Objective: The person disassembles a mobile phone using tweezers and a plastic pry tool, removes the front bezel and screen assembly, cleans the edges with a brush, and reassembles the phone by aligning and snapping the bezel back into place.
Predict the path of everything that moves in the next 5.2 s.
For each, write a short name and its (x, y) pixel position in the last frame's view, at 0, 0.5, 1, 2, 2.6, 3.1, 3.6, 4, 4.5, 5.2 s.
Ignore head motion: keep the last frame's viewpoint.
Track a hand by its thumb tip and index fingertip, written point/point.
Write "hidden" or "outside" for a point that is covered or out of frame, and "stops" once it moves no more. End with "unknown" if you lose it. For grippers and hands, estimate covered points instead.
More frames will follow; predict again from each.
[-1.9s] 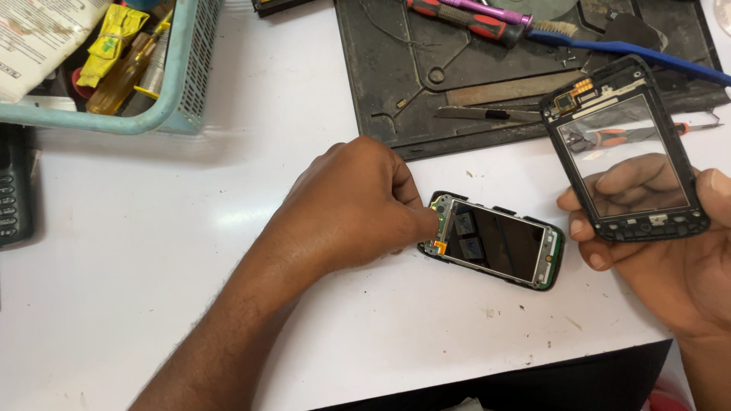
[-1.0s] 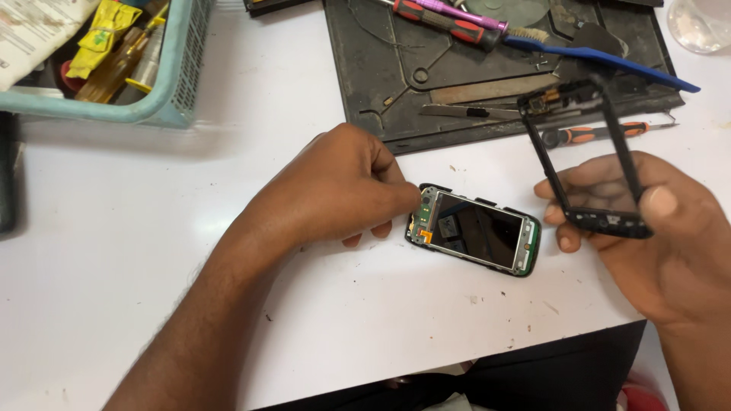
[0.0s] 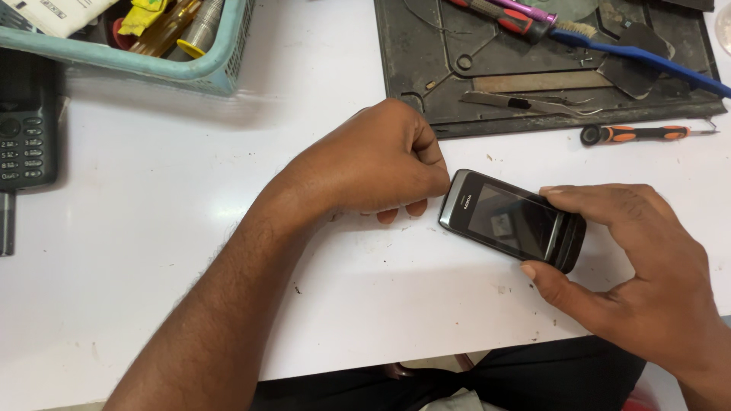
black phone front bezel: (512, 221) (509, 221) (518, 212) (511, 221) (509, 220) (510, 220) (520, 220) (584, 179) (656, 125) (538, 143)
phone body with green circuit board: (507, 226) (507, 226) (507, 226) (507, 226) (507, 226) (507, 226) (507, 226) (507, 226) (508, 225) (514, 210)
LCD screen with metal backing: (511, 221) (511, 221) (511, 221) (511, 221) (511, 221) (511, 221) (511, 221) (511, 221) (513, 222) (531, 211)
left hand: (431, 187)/(425, 195) (437, 191)/(425, 196) (435, 184)/(428, 193) (437, 187)/(425, 192) (443, 194)/(427, 198) (443, 190)/(429, 196) (474, 206)/(481, 145) (480, 180)/(517, 99) (496, 263)/(546, 156) (563, 260)/(589, 130)
right hand: (531, 271)/(557, 198) (528, 271)/(551, 197) (544, 263)/(571, 192) (531, 270)/(556, 195) (531, 272)/(550, 196) (534, 276)/(556, 194) (538, 272)/(573, 182) (636, 230)/(654, 168) outside/(645, 135) (604, 303)/(628, 178)

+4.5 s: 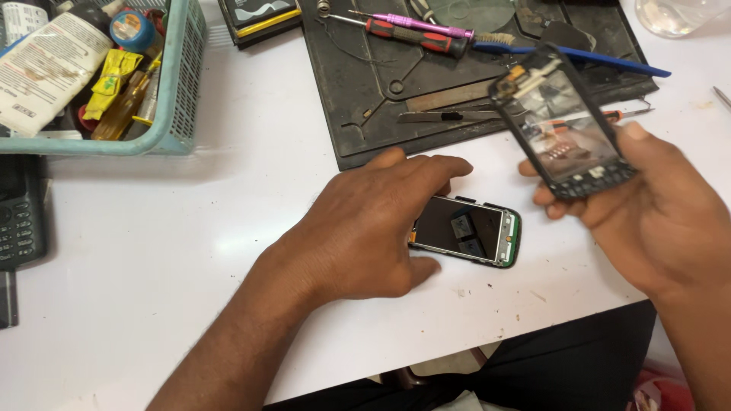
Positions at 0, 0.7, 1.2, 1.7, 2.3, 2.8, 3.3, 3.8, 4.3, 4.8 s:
black phone front bezel: (562, 123) (478, 155) stops
phone body with green circuit board: (460, 231) (452, 221) (426, 122) (383, 120) (381, 117) (383, 121) (389, 126) (392, 124) (407, 132) (420, 142)
LCD screen with metal backing: (459, 228) (457, 220) (433, 119) (386, 119) (382, 118) (383, 123) (389, 126) (393, 126) (406, 131) (419, 145)
blue toothbrush: (577, 54) (577, 54) (577, 54) (561, 63) (565, 71) (532, 97) (500, 181) (486, 205) (499, 178) (528, 49)
left hand: (430, 274)/(459, 170) (456, 271)/(465, 152) (422, 63)/(480, 83) (337, 61)/(424, 61) (326, 59)/(411, 59) (323, 62)/(405, 75) (325, 68)/(412, 72) (325, 68)/(413, 71) (337, 82)/(424, 89) (328, 64)/(448, 98)
right hand: (633, 132)/(552, 135) (512, 302)/(518, 185) (543, 175)/(548, 124) (545, 48)/(546, 35) (537, 61)/(546, 48) (488, 100)/(500, 78) (460, 204)/(459, 195) (445, 229)/(443, 218) (446, 197)/(450, 186) (489, 43)/(510, 28)

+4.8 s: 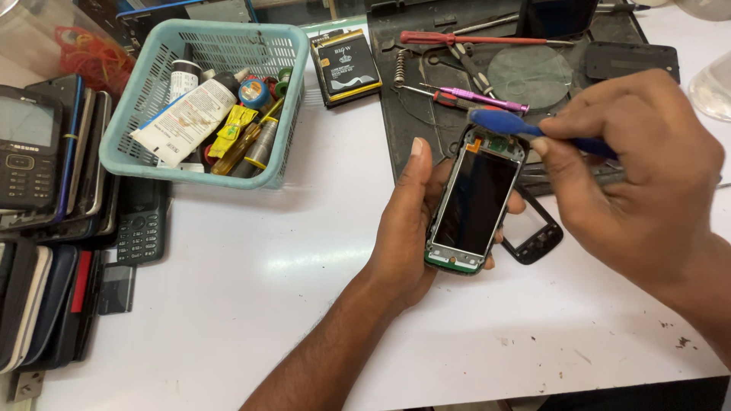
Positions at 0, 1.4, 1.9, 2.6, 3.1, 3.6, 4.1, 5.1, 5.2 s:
phone body with green circuit board: (476, 200) (466, 198) (475, 199) (495, 185) (508, 165) (475, 230) (506, 224) stops
LCD screen with metal backing: (475, 202) (467, 199) (475, 200) (492, 194) (509, 175) (476, 230) (502, 229) stops
blue toothbrush: (577, 139) (632, 156) (604, 147) stops
left hand: (416, 143)/(506, 171) (404, 141)/(498, 167) (441, 168)/(497, 156) (441, 207)/(493, 193) (459, 181)/(502, 156) (447, 166)/(512, 169) (471, 188)/(539, 195) (471, 190)/(540, 204) (472, 188)/(538, 205)
right hand: (543, 139)/(561, 133) (581, 145)/(591, 134) (561, 137)/(575, 90) (366, 367)/(313, 213) (385, 364)/(340, 169) (479, 288)/(471, 190) (582, 164)/(548, 151) (594, 200)/(548, 168) (588, 198)/(546, 169)

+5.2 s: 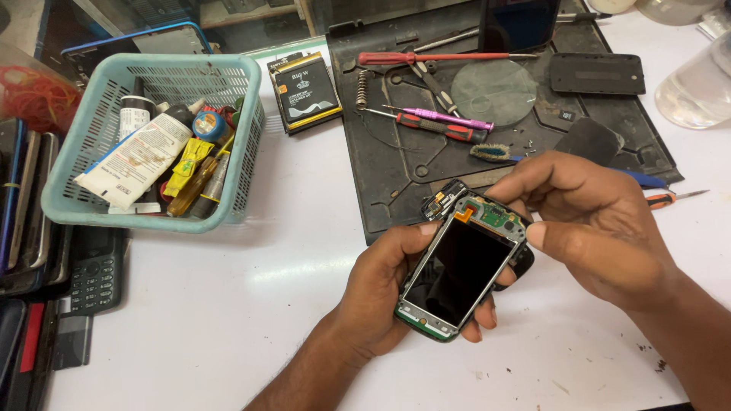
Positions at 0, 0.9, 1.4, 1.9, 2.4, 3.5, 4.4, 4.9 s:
phone body with green circuit board: (463, 266) (439, 245) (426, 238) (432, 243) (436, 245) (439, 242) stops
LCD screen with metal backing: (459, 272) (437, 249) (423, 241) (431, 246) (434, 248) (439, 244) stops
blue toothbrush: (568, 166) (576, 168) (582, 159) (543, 156) stops
curved metal tweezers: (512, 202) (512, 202) (512, 202) (513, 198) (638, 91) (609, 185) (599, 189) (591, 199)
left hand: (426, 226)/(497, 241) (400, 198)/(472, 206) (381, 191)/(455, 197) (392, 196)/(465, 202) (396, 196)/(469, 206) (400, 192)/(471, 202) (403, 193)/(470, 202) (397, 192)/(461, 202)
right hand: (545, 236)/(502, 203) (527, 170)/(527, 154) (542, 153)/(543, 137) (511, 216)/(507, 190) (619, 125)/(600, 120) (542, 182)/(577, 169) (530, 181)/(563, 173) (520, 190)/(563, 175)

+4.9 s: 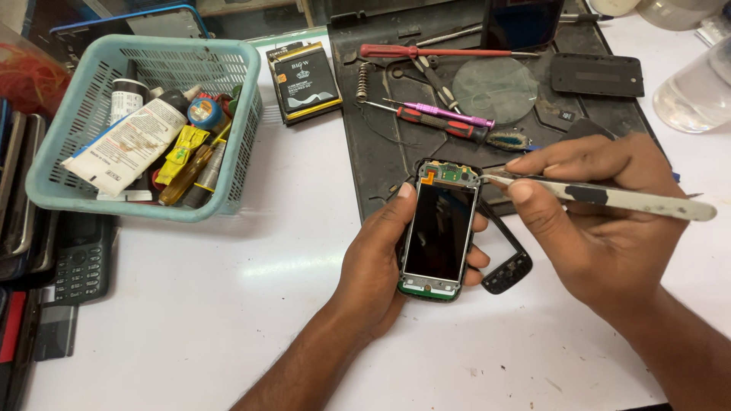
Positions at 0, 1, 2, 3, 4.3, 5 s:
phone body with green circuit board: (440, 231) (437, 234) (447, 239) (460, 252) (459, 253) (437, 234)
LCD screen with metal backing: (440, 233) (436, 235) (445, 243) (456, 256) (455, 256) (436, 236)
curved metal tweezers: (595, 195) (583, 158) (608, 167) (572, 169) (567, 167) (589, 171)
left hand: (400, 184)/(463, 197) (400, 184)/(463, 198) (413, 189)/(474, 207) (432, 198)/(490, 225) (430, 196)/(487, 225) (400, 186)/(463, 200)
right hand: (525, 184)/(569, 170) (539, 162)/(532, 157) (552, 172)/(558, 158) (533, 179)/(524, 172) (537, 176)/(518, 171) (537, 178)/(533, 173)

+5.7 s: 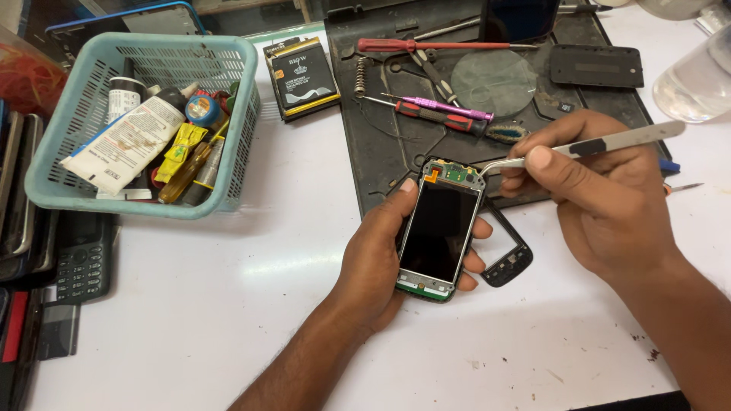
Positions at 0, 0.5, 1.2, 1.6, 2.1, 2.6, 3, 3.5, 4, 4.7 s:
phone body with green circuit board: (440, 229) (440, 228) (432, 226) (421, 220) (412, 220) (463, 254) (430, 211) (382, 198) stops
LCD screen with metal backing: (439, 232) (439, 230) (442, 228) (432, 220) (429, 219) (490, 256) (488, 189) (515, 186) (506, 200) (505, 201)
curved metal tweezers: (584, 148) (564, 149) (566, 139) (576, 105) (530, 134) stops
left hand: (406, 180)/(466, 195) (402, 178)/(466, 195) (403, 182)/(465, 204) (393, 179)/(455, 194) (387, 177)/(447, 180) (440, 231)/(492, 207) (358, 148)/(460, 158) (334, 142)/(403, 139) (347, 151)/(402, 141) (361, 157)/(409, 144)
right hand: (542, 155)/(532, 152) (536, 151)/(524, 154) (547, 135)/(528, 146) (544, 125)/(550, 128) (516, 203)/(538, 177) (467, 318)/(514, 255) (500, 229)/(481, 182) (591, 174)/(471, 183) (576, 187)/(465, 201) (570, 190)/(467, 211)

